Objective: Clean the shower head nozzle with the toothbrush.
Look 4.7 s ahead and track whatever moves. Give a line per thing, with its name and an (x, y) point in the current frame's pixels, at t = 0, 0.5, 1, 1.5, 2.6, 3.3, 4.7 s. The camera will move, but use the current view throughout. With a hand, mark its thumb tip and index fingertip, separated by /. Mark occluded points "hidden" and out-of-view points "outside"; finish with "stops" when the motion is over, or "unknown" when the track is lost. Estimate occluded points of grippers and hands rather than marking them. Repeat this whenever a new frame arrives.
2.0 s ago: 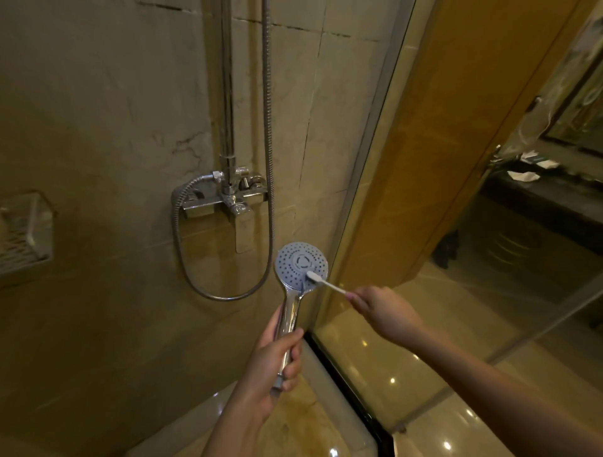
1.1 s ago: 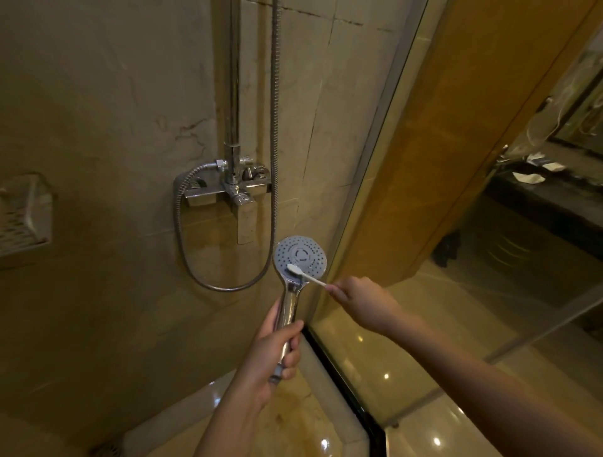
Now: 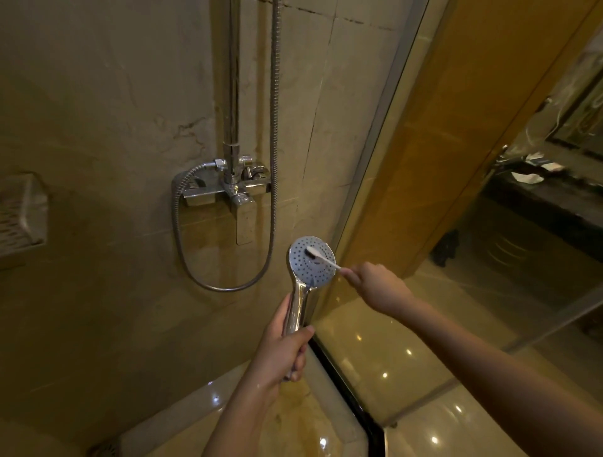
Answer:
chrome handheld shower head: (305, 282) (307, 284) (304, 280) (303, 274) (314, 275) (296, 275) (283, 271)
white toothbrush: (332, 264) (341, 254) (344, 259) (336, 271) (349, 242) (324, 260) (324, 265)
left hand: (312, 333)/(297, 290) (308, 317)/(300, 289) (298, 310)/(301, 289) (297, 304)/(303, 290) (317, 315)/(305, 278) (300, 317)/(287, 279) (289, 309)/(274, 273)
right hand: (336, 270)/(353, 291) (345, 261)/(358, 283) (350, 264)/(363, 284) (345, 274)/(362, 291) (354, 247)/(363, 272) (332, 263)/(348, 286) (331, 267)/(348, 288)

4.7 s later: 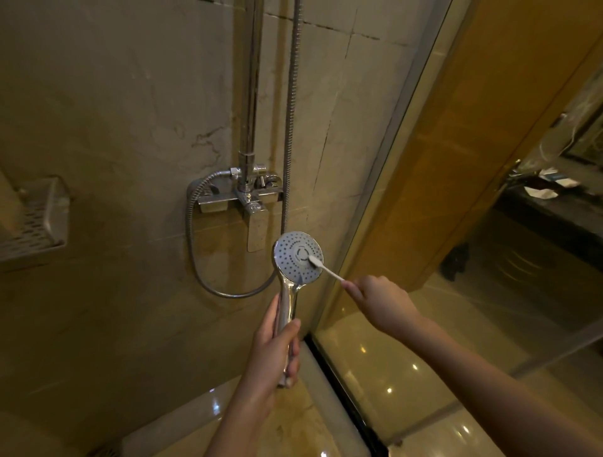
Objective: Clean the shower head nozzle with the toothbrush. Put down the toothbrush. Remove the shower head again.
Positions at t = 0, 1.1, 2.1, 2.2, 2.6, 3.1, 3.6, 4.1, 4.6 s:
chrome handheld shower head: (293, 280) (279, 290) (106, 314) (90, 321) (59, 334) (95, 328) (224, 265) (360, 163) outside
white toothbrush: (334, 275) (315, 274) outside outside outside outside outside hidden hidden
left hand: (299, 319)/(285, 282) (284, 330)/(274, 295) (110, 360)/(106, 323) (93, 365)/(89, 329) (68, 374)/(57, 341) (100, 366)/(93, 332) (220, 317)/(217, 297) (330, 216)/(340, 189) outside
right hand: (341, 278)/(358, 300) (324, 276)/(344, 296) outside outside outside outside (256, 261)/(252, 270) (307, 190)/(304, 187) outside

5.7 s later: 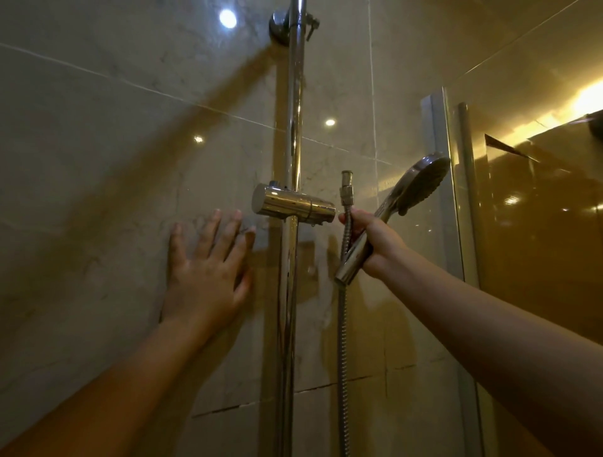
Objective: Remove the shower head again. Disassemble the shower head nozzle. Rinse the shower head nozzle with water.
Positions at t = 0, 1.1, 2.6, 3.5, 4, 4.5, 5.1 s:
chrome handheld shower head: (391, 205) outside outside outside outside outside outside
flexible metal shower hose: (344, 396) outside hidden hidden hidden hidden hidden
left hand: (250, 269)/(245, 226) outside outside outside outside unknown
right hand: (346, 210)/(339, 215) outside outside outside outside outside outside

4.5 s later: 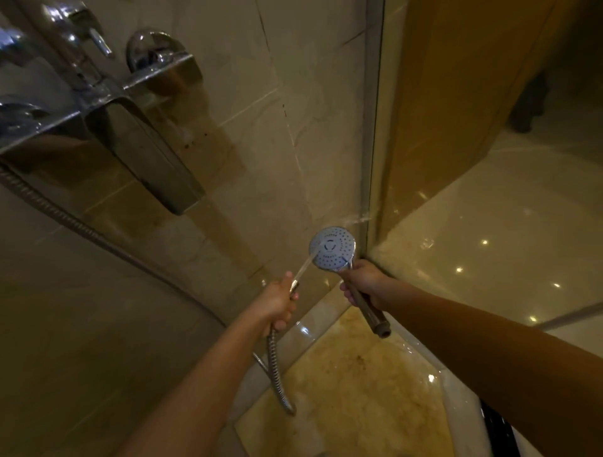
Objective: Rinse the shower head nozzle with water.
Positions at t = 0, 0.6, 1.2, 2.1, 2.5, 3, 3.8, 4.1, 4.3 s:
chrome handheld shower head: (342, 267) (331, 262) (323, 262) (322, 282) (335, 286) (337, 280) (334, 280) (336, 284) (332, 286)
flexible metal shower hose: (264, 367) (265, 344) (274, 344) (277, 346) (262, 347) (279, 363) (281, 362) (269, 359) (265, 365)
left hand: (290, 269)/(296, 296) (296, 268)/(297, 289) (303, 269)/(304, 290) (306, 275)/(310, 297) (291, 274)/(292, 297) (320, 285)/(314, 306) (322, 285)/(320, 303) (301, 298)/(302, 312) (305, 281)/(312, 292)
right hand: (340, 270)/(340, 274) (334, 250)/(330, 273) (329, 254)/(322, 275) (327, 270)/(321, 295) (340, 274)/(334, 298) (343, 270)/(336, 292) (340, 268)/(335, 291) (340, 271)/(335, 295) (336, 274)/(332, 297)

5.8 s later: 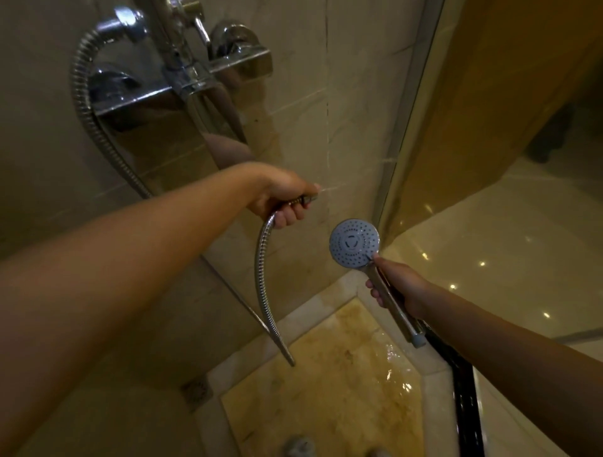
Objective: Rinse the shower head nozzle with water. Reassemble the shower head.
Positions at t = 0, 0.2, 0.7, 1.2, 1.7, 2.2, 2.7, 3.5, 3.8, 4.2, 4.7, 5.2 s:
chrome handheld shower head: (365, 263) (370, 272) (400, 264) (412, 271) (415, 280) (421, 296) (420, 289) (419, 280) (424, 271) (421, 271) (429, 277) (501, 251)
flexible metal shower hose: (254, 314) (258, 310) (258, 305) (269, 315) (284, 331) (282, 336) (279, 334) (285, 326) (284, 330) (288, 320) (286, 332) (280, 387)
chrome faucet lever: (219, 122) (228, 148) stops
left hand: (319, 187)/(306, 202) (311, 186)/(300, 202) (310, 226)/(301, 243) (336, 306)/(335, 320) (373, 348)/(374, 359) (366, 371)/(367, 385) (372, 371)/(374, 372) (370, 361)/(368, 360) (379, 363)/(378, 355) (370, 362)/(380, 361) (377, 368)/(389, 364) (421, 384)/(434, 389)
right hand: (371, 254)/(362, 268) (375, 264)/(366, 276) (378, 270)/(381, 272) (419, 264)/(409, 260) (408, 284)/(407, 274) (402, 312)/(396, 294) (402, 306)/(396, 287) (392, 304)/(395, 288) (389, 286)/(393, 283) (396, 295)/(389, 282) (399, 314)/(404, 294) (480, 269)/(457, 261)

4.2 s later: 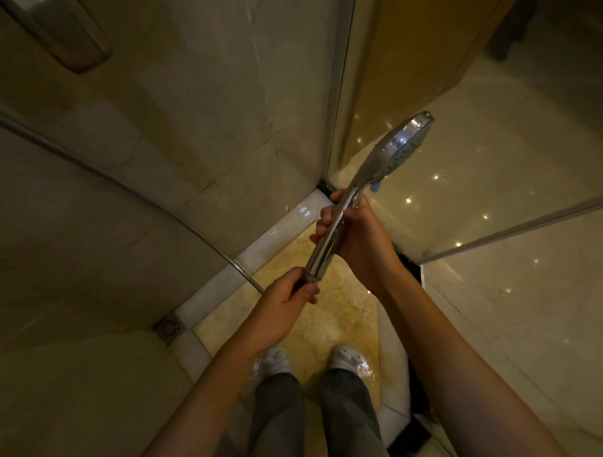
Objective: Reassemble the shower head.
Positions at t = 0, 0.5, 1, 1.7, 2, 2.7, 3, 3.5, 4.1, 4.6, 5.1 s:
chrome handheld shower head: (363, 181) (370, 186) (444, 132) hidden hidden hidden hidden hidden hidden hidden hidden
flexible metal shower hose: (220, 253) (216, 267) (195, 330) (84, 438) (86, 421) (71, 446) (68, 453) outside (65, 449) (56, 454) (74, 417)
left hand: (313, 283)/(323, 281) (319, 288)/(330, 283) (354, 301)/(366, 305) (404, 318)/(406, 286) (368, 291)/(373, 280) (366, 286)/(358, 282) (353, 271)/(341, 263) (340, 263)/(316, 247) (329, 265)/(298, 245) (322, 263)/(291, 261) (310, 245)/(300, 233)
right hand: (335, 211)/(329, 197) (338, 231)/(343, 209) (417, 160)/(390, 153) unknown

